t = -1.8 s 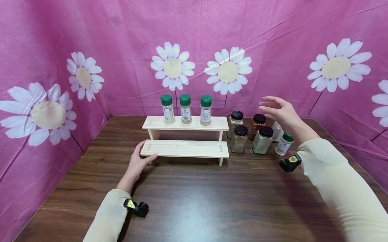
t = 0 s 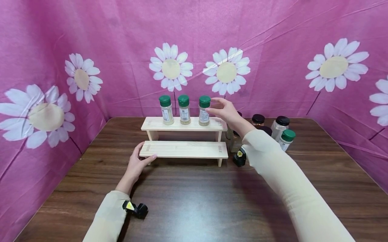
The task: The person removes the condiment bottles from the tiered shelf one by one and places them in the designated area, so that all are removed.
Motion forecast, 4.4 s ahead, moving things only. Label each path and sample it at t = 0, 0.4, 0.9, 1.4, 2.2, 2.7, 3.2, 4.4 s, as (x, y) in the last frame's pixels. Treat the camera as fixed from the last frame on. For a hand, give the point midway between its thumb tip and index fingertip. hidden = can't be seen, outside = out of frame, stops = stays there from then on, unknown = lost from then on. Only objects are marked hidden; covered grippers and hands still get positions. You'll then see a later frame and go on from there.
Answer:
green-capped spice bottle: (204, 111) (204, 111) (204, 112) (206, 118) (225, 129) (235, 137) (242, 145) (241, 156)
right hand: (212, 104) (206, 105) (206, 106) (208, 111) (228, 124) (239, 132) (247, 142) (245, 153)

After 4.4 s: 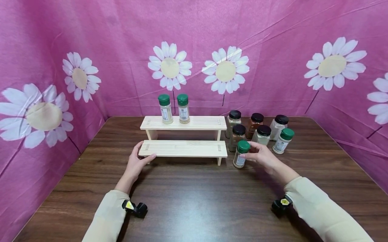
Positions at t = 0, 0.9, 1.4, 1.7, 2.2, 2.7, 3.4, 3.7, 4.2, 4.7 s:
right hand: (245, 152) (245, 146) (243, 131) (239, 119) (226, 105) (211, 99) (192, 102) (188, 104) (186, 104) (186, 106)

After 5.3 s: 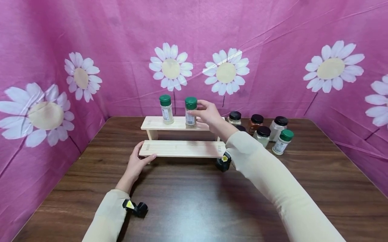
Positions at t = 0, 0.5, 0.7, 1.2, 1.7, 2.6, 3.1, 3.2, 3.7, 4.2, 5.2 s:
green-capped spice bottle: (191, 112) (200, 109) (205, 108) (221, 105) (239, 106) (272, 118) (277, 132) (276, 135) (272, 147) (269, 152) (268, 157)
right hand: (193, 106) (204, 103) (209, 102) (224, 99) (243, 99) (280, 115) (286, 129) (285, 133) (281, 144) (277, 150) (275, 155)

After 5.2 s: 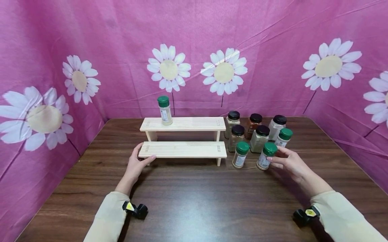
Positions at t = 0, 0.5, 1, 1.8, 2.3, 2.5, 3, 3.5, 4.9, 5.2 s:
right hand: (274, 154) (274, 154) (277, 151) (281, 140) (275, 124) (269, 117) (254, 104) (232, 98) (179, 104) (174, 105)

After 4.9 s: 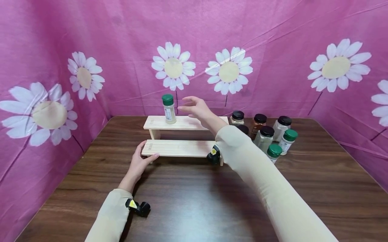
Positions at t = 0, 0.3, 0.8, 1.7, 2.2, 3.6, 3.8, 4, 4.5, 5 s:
green-capped spice bottle: (169, 109) (169, 109) (169, 109) (172, 110) (177, 106) (197, 107) (205, 109) (211, 109) (237, 109) (260, 113)
right hand: (183, 103) (178, 104) (174, 104) (173, 105) (177, 101) (199, 103) (208, 105) (214, 105) (239, 106) (266, 109)

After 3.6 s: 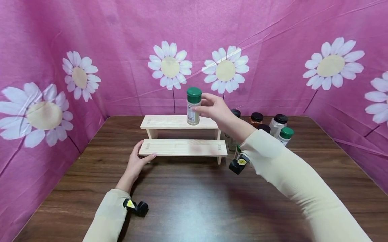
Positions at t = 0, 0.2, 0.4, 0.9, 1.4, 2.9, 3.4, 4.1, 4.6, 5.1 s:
green-capped spice bottle: (193, 106) (202, 108) (208, 108) (233, 108) (256, 112) hidden hidden (296, 154) (296, 156) hidden
right hand: (196, 102) (204, 104) (211, 104) (236, 104) (262, 107) unknown

